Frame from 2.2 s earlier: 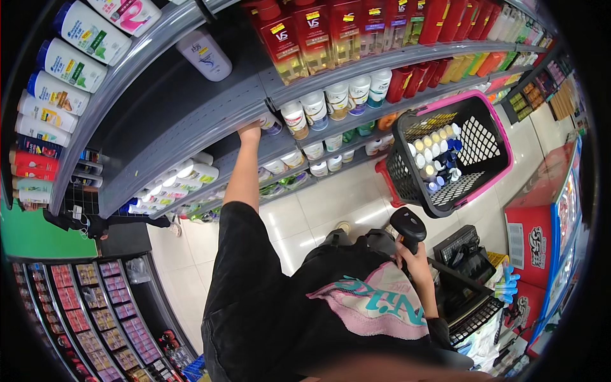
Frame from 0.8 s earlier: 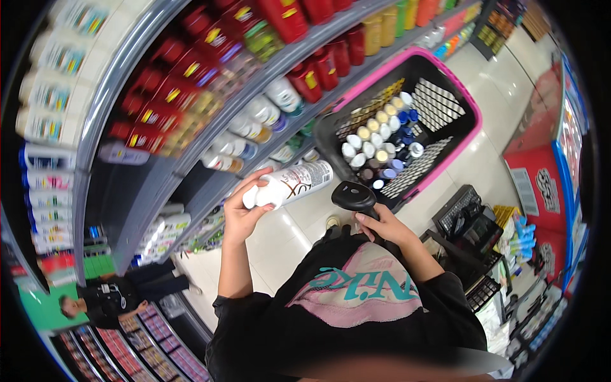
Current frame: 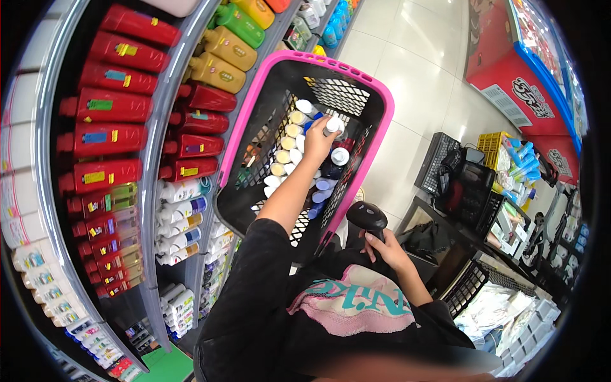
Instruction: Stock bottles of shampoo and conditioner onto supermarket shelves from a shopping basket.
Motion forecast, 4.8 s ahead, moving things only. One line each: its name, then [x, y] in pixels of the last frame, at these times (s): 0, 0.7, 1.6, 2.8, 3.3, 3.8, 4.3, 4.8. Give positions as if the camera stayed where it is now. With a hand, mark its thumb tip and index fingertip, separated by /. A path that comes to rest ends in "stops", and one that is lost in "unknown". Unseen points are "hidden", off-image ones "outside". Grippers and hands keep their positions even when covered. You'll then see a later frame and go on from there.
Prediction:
black barcode scanner: [368, 220] [383, 217] [319, 242] [274, 304] [267, 288] [305, 249] [365, 224] [388, 220]
white Lux pump bottle: [178, 256] [178, 256] [178, 256] [185, 244] [199, 294] [237, 268] [328, 140] [350, 138]
left hand: [340, 133]/[331, 119] [335, 139]/[330, 128] [234, 243]/[226, 235] [179, 240]/[174, 239] [202, 303]/[191, 295] [238, 284]/[224, 269] [328, 147]/[321, 130] [353, 146]/[349, 128]
right hand: [367, 234]/[361, 237] [380, 230]/[374, 233] [321, 256]/[321, 255] [277, 316]/[279, 311] [273, 301]/[278, 299] [308, 266]/[310, 266] [364, 242]/[361, 244] [385, 233]/[380, 237]

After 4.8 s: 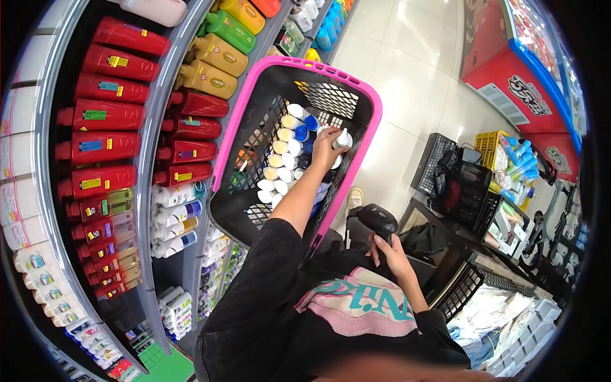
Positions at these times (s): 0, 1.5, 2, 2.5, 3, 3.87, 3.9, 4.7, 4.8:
black barcode scanner: [379, 223] [356, 221] [302, 255] [283, 287] [266, 302] [252, 295] [254, 293] [332, 235] [339, 230]
white Lux bottle with gold lettering: [174, 249] [174, 249] [174, 249] [174, 249] [173, 254] [207, 309] [206, 308] [286, 129] [299, 115]
left hand: [345, 149]/[341, 131] [305, 189]/[297, 171] [197, 243]/[192, 239] [162, 236]/[155, 237] [169, 247]/[164, 246] [211, 307]/[202, 298] [210, 305]/[202, 296] [281, 129]/[273, 118] [297, 114]/[290, 105]
right hand: [376, 236]/[371, 240] [355, 237]/[352, 240] [303, 269]/[306, 269] [286, 300]/[288, 296] [268, 313]/[273, 309] [257, 307]/[262, 305] [259, 306]/[263, 303] [331, 251]/[331, 255] [338, 246]/[336, 249]

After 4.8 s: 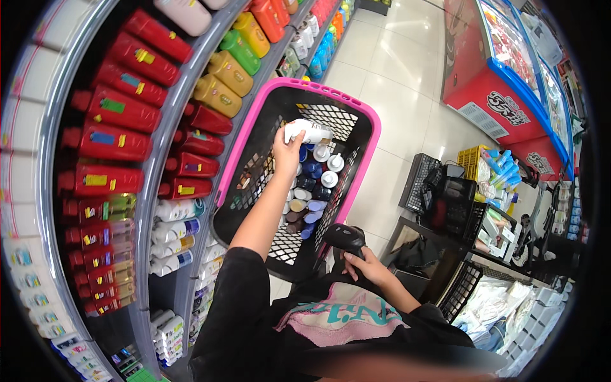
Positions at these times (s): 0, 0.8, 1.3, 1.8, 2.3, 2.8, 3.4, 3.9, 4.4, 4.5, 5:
black barcode scanner: [346, 240] [374, 228] [365, 231] [328, 249] [271, 287] [260, 301] [256, 306] [259, 301] stops
white Lux bottle with gold lettering: [307, 132] [319, 137] stops
left hand: [304, 132]/[296, 124] [322, 141]/[314, 135] [321, 145]/[311, 130] [251, 219]/[243, 208] [170, 271]/[163, 271] [178, 265]/[175, 263] [165, 254]/[162, 254] [165, 269]/[163, 269] [162, 271]/[161, 270] [162, 271]/[161, 270] [177, 303]/[174, 299]
right hand: [346, 254]/[343, 259] [372, 239]/[366, 243] [364, 244]/[358, 249] [329, 265]/[326, 266] [274, 302]/[276, 299] [264, 315]/[267, 310] [261, 319]/[266, 316] [265, 315]/[268, 310] stops

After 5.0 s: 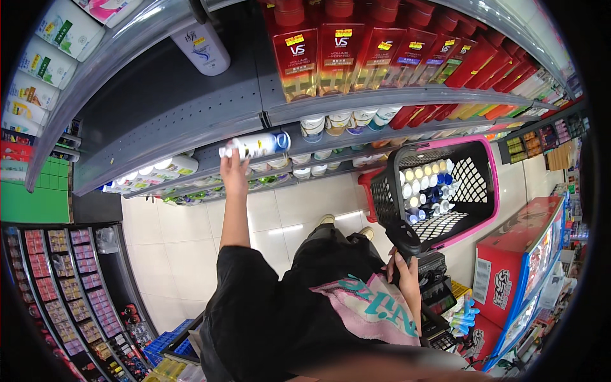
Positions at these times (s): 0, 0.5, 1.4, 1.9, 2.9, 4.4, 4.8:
black barcode scanner: [404, 241] [393, 235] [450, 252] [454, 256] [455, 253] [416, 222] [409, 212]
white and blue Dove pump bottle: [258, 145] [340, 198] [479, 191] [460, 197] [451, 198] [455, 201] [455, 201]
left hand: [235, 152]/[232, 145] [304, 197]/[310, 177] [473, 186]/[475, 177] [455, 200]/[458, 193] [442, 203]/[448, 194] [361, 238]/[365, 229] [365, 241]/[367, 232]
right hand: [398, 253]/[391, 255] [387, 251]/[383, 252] [447, 260]/[440, 261] [453, 263]/[447, 263] [455, 259]/[448, 260] [405, 237]/[411, 229] [399, 235]/[404, 219]

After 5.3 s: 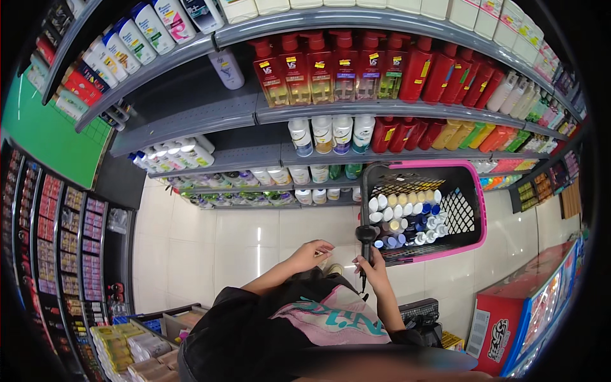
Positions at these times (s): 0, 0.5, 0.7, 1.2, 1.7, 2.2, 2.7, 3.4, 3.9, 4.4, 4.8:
black barcode scanner: [367, 238] [387, 226] [382, 225] [380, 225] [381, 225] [349, 236] [301, 225] [298, 212] [282, 211] [271, 221] [275, 227]
left hand: [330, 253]/[332, 247] [333, 271]/[335, 264] [333, 271]/[334, 264] [335, 273]/[336, 266] [335, 275]/[336, 268] [348, 258]/[351, 246] [314, 236]/[317, 227] [304, 224]/[303, 223] [289, 223]/[288, 222] [282, 231]/[280, 232] [286, 236]/[284, 236]
right hand: [360, 256]/[362, 248] [377, 238]/[384, 230] [375, 239]/[386, 229] [374, 239]/[387, 230] [375, 239]/[389, 227] [344, 265]/[367, 238] [328, 259]/[332, 242] [358, 236]/[355, 231] [385, 219]/[386, 214] [368, 216]/[377, 201] [366, 215]/[375, 204]

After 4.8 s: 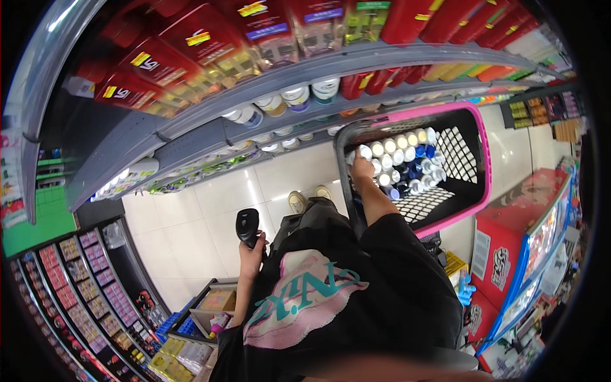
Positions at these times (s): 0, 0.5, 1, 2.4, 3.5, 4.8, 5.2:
black barcode scanner: [248, 226] [254, 223] [267, 209] [243, 215] [250, 220] [242, 226] [205, 239]
white and green Clear shampoo bottle: [362, 154] [362, 159] [392, 167] [286, 211] [291, 222] [296, 200] [144, 227]
left hand: [263, 234]/[261, 232] [270, 233]/[268, 231] [280, 222]/[278, 221] [269, 230]/[264, 218] [255, 220]/[269, 220] [253, 233]/[253, 229] [213, 243]/[217, 240]
right hand: [349, 166]/[357, 151] [360, 167]/[370, 149] [413, 175]/[427, 160] [329, 178]/[319, 173] [319, 190]/[321, 195] [304, 185]/[308, 175] [157, 231]/[145, 203]

